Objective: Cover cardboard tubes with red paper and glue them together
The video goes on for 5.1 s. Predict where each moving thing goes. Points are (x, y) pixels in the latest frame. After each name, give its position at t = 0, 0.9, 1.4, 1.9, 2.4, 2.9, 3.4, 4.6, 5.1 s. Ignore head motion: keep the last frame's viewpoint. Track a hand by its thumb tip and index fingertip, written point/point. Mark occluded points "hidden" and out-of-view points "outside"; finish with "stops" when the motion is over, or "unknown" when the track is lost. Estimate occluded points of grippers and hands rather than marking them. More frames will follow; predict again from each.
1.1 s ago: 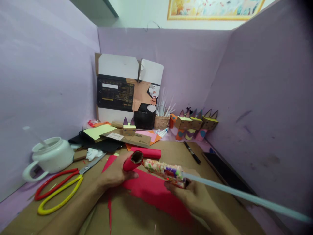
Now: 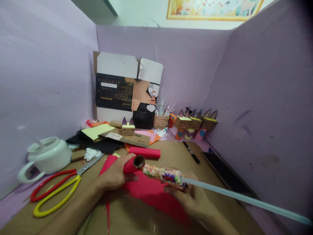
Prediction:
floral hot glue gun: (165, 175) (166, 171) (170, 163) (169, 148) (170, 150) stops
short red-covered cardboard tube: (134, 164) (133, 164) (132, 165) (134, 163) (143, 171) (143, 171) (144, 172) (150, 162) (152, 161)
left hand: (137, 177)/(140, 165) (137, 176)/(140, 164) (137, 179)/(138, 168) (140, 178)/(140, 173) (147, 185)/(148, 181) (149, 183)/(152, 172) (151, 183)/(153, 169) (140, 162)/(140, 166) (141, 165)/(141, 169)
right hand: (165, 187)/(162, 174) (165, 181)/(163, 176) (168, 175)/(167, 169) (168, 150)/(173, 157) (154, 181)/(154, 170) (155, 179)/(157, 180) (151, 176)/(152, 177) (155, 165)/(152, 161) (157, 165)/(159, 152)

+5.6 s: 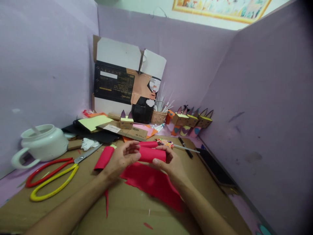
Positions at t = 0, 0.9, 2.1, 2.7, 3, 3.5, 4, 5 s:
short red-covered cardboard tube: (152, 155) (146, 162) (159, 168) (155, 173) (155, 174) (149, 163) (150, 164) (148, 162)
left hand: (142, 154)/(140, 145) (143, 167)/(146, 154) (161, 181)/(165, 171) (158, 181)/(166, 174) (159, 181)/(166, 176) (157, 171)/(155, 165) (155, 173)/(158, 164) (149, 173)/(155, 153)
right hand: (153, 160)/(156, 150) (148, 170)/(153, 146) (143, 175)/(150, 168) (144, 179)/(140, 169) (147, 181)/(139, 172) (152, 161)/(151, 152) (153, 167)/(148, 149) (145, 176)/(146, 150)

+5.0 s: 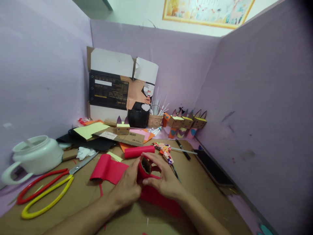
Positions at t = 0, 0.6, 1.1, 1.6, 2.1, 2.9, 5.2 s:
floral hot glue gun: (164, 149) (164, 149) (164, 149) (164, 149) (173, 138) (159, 159) (158, 163)
short red-covered cardboard tube: (144, 168) (146, 169) (139, 168) (132, 162) (129, 158) (130, 157) (132, 159)
left hand: (146, 180)/(151, 159) (148, 180)/(149, 156) (143, 172)/(144, 157) (132, 165)/(137, 150) (130, 160)/(132, 148) (131, 156)/(132, 146) (127, 160)/(134, 148)
right hand: (142, 183)/(142, 155) (142, 181)/(144, 159) (150, 169)/(154, 146) (164, 155)/(166, 157) (172, 150)/(173, 154) (163, 174)/(165, 169) (163, 177)/(166, 172)

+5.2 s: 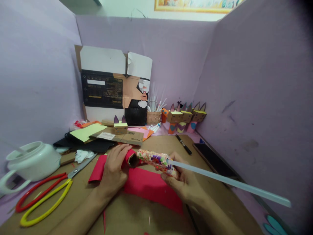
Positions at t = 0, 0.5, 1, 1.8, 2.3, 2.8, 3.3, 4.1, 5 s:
floral hot glue gun: (156, 161) (162, 137) (150, 142) stops
short red-covered cardboard tube: (130, 159) (129, 159) (125, 157) (145, 169) (141, 170) (141, 175) (138, 167) (138, 165) (148, 166)
left hand: (124, 160)/(131, 148) (129, 160)/(131, 148) (129, 159)/(127, 146) (142, 178)/(146, 159) (142, 171)/(144, 165) (140, 177)/(144, 173) (138, 167)/(139, 157) (141, 174)/(143, 163) (144, 176)/(142, 165)
right hand: (162, 175)/(165, 170) (164, 146)/(166, 144) (154, 136)/(153, 135) (148, 172)/(146, 163) (149, 175)/(145, 167) (147, 184)/(146, 171) (145, 176)/(144, 157) (143, 177)/(142, 157) (147, 168)/(143, 158)

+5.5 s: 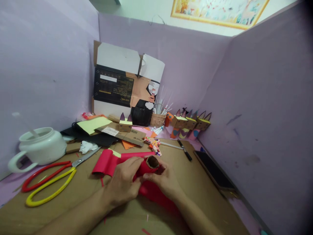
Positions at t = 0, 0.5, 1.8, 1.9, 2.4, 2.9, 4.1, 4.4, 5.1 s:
short red-covered cardboard tube: (147, 167) (149, 165) (153, 159) (151, 160) (143, 160) (144, 163) (172, 150) (172, 151) (170, 151)
long red-covered cardboard tube: (136, 156) (136, 156) (136, 156) (136, 156) (136, 156) (136, 156) (142, 147) (142, 147) (142, 139)
left hand: (141, 175)/(148, 164) (141, 175)/(149, 154) (147, 166)/(145, 153) (146, 167)/(145, 155) (134, 164)/(140, 156) (130, 167)/(140, 159) (132, 161)/(135, 148) (128, 161)/(132, 153) (132, 148)/(132, 150)
right hand: (143, 174)/(145, 167) (144, 173)/(143, 163) (158, 155)/(155, 153) (156, 158)/(153, 154) (161, 154)/(161, 152) (155, 160)/(157, 164) (179, 146)/(183, 147) (178, 148)/(181, 147) (177, 149)/(176, 143)

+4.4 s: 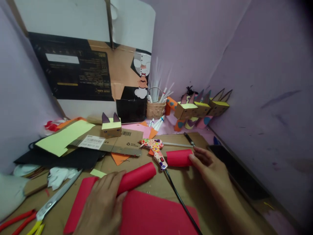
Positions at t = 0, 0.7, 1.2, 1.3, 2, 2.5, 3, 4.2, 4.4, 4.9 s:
short red-covered cardboard tube: (179, 158) (177, 159) (177, 159) (177, 159) (177, 159) (177, 159) (177, 159) (177, 159) (171, 157) (174, 162)
long red-covered cardboard tube: (134, 178) (128, 173) (133, 192) (133, 194) (133, 225) (150, 209) (148, 195) (86, 145) stops
short red-covered cardboard tube: (79, 204) (79, 204) (79, 204) (79, 204) (79, 204) (85, 197) (73, 217) (97, 206) (130, 201) (103, 183)
torn red paper sheet: (142, 214) (142, 214) (142, 214) (142, 214) (142, 214) (142, 214) (142, 214) (142, 214) (142, 214) (108, 205)
left hand: (120, 190)/(125, 174) (120, 180)/(124, 171) (128, 211)/(131, 174) (129, 215)/(132, 175) outside/(144, 209) (89, 200)/(85, 177) (62, 224)/(83, 180) (94, 200)/(103, 170) (131, 195)/(134, 176) (103, 178)/(99, 160)
right hand: (189, 154)/(192, 149) (192, 169)/(189, 158) outside outside (132, 225)/(135, 187) (147, 200)/(151, 175) (144, 196)/(145, 173) (177, 150)/(173, 145) (172, 153)/(173, 150) (168, 169)/(164, 151)

